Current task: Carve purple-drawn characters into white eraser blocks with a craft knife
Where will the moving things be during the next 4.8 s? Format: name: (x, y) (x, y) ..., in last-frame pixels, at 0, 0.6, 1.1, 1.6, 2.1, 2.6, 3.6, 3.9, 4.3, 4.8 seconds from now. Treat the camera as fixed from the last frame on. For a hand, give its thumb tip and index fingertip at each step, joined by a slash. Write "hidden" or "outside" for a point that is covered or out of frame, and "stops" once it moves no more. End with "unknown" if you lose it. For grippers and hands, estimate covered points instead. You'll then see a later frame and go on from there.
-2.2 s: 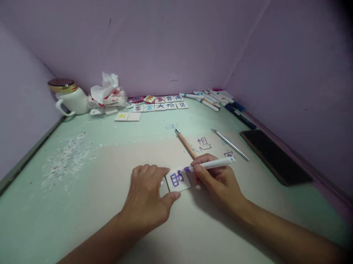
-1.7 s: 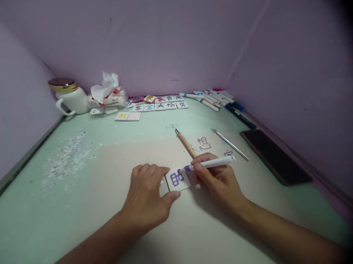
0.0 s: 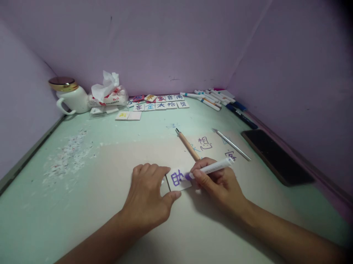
white marker with purple band: (210, 169) (210, 169) (211, 169) (217, 163) (211, 166) (212, 166) (215, 165) (215, 167) stops
right hand: (192, 170)/(193, 175) (191, 171)/(190, 173) (192, 171)/(191, 173) (202, 162)/(201, 169) (193, 167)/(192, 171) (196, 166)/(195, 170) (198, 166)/(198, 173) (197, 168)/(197, 173) stops

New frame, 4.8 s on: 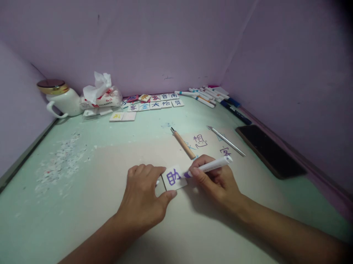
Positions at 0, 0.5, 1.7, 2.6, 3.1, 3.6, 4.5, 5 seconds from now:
white marker with purple band: (208, 166) (208, 167) (208, 166) (205, 168) (206, 169) (204, 169) (211, 157) (197, 178)
left hand: (171, 189)/(166, 174) (170, 189)/(166, 173) (170, 189)/(166, 173) (170, 189)/(166, 174) (170, 189)/(166, 174) (170, 189)/(166, 174) (165, 186)/(164, 164) (158, 193)/(167, 167)
right hand: (191, 169)/(191, 174) (189, 171)/(189, 175) (190, 169)/(190, 171) (187, 171)/(187, 173) (188, 172)/(188, 174) (187, 173)/(188, 175) (198, 156)/(196, 163) (184, 182)/(179, 179)

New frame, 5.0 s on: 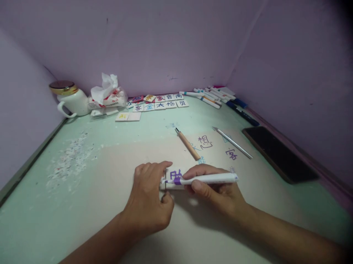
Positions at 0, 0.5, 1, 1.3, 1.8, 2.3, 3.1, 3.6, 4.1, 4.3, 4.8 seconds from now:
white eraser block with purple character: (175, 177) (175, 178) (175, 178) (175, 178) (175, 178) (179, 178) (174, 179) (175, 182) stops
white marker with purple band: (204, 179) (200, 182) (197, 177) (199, 183) (202, 187) (195, 124) stops
wooden-handled carving tool: (188, 144) (188, 144) (188, 144) (188, 144) (188, 144) (188, 144) (190, 140) (197, 163) (204, 176) (203, 176) (210, 135)
left hand: (162, 193)/(172, 167) (164, 193)/(179, 176) (168, 210)/(182, 174) (176, 221)/(176, 173) (172, 211)/(171, 169) (181, 203)/(193, 185) (168, 191)/(172, 172) (174, 190)/(173, 167) (174, 191)/(173, 172) (174, 191)/(175, 172) (175, 190)/(177, 173)
right hand: (190, 183)/(184, 180) (185, 188)/(180, 183) (187, 175)/(185, 180) (191, 184)/(189, 184) (192, 185)/(189, 182) (207, 129)/(188, 123) (198, 145)/(194, 146) (200, 166)/(193, 166) (201, 176)/(198, 178) (202, 176)/(196, 177) (210, 141)/(197, 134)

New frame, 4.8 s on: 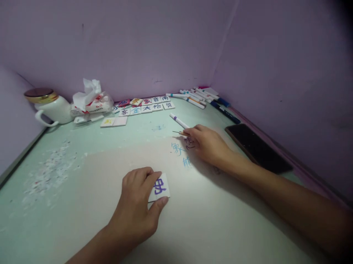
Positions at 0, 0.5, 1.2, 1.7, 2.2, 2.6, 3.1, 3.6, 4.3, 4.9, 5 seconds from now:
silver craft knife: (210, 141) (210, 141) (214, 139) (221, 130) (179, 180) (178, 182) (177, 185) (179, 182) (181, 181) stops
right hand: (194, 142)/(182, 136) (206, 131)/(203, 128) (214, 136)/(212, 138) (220, 133)/(215, 125) (188, 182)/(176, 180) (186, 181)/(176, 181) (180, 184)/(174, 184) (181, 182)/(175, 183) (180, 182)/(175, 183) stops

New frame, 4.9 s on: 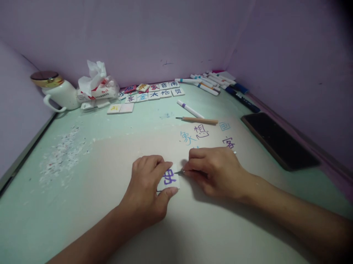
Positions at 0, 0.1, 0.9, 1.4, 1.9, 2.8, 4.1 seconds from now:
silver craft knife: (195, 168) (195, 168) (195, 173) (196, 172) (196, 172) (195, 169) (200, 159)
right hand: (192, 171)/(186, 173) (191, 171)/(187, 174) (190, 174)/(188, 178) (191, 173)/(189, 176) (192, 177)/(186, 176) (191, 174)/(190, 178) (193, 161)/(189, 162)

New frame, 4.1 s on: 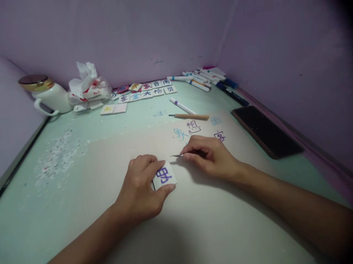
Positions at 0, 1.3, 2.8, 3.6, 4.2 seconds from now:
white eraser block with purple character: (164, 177) (152, 174) (159, 178) (158, 178) (160, 166)
silver craft knife: (192, 153) (199, 147) (199, 145) (196, 151) (193, 170)
left hand: (168, 180)/(165, 165) (148, 182)/(144, 150) (162, 187)/(156, 166) (161, 187)/(155, 166) (162, 198)/(158, 160)
right hand: (185, 155)/(181, 157) (190, 146)/(186, 147) (190, 147)/(187, 147) (190, 153)/(185, 145) (164, 167)/(171, 180)

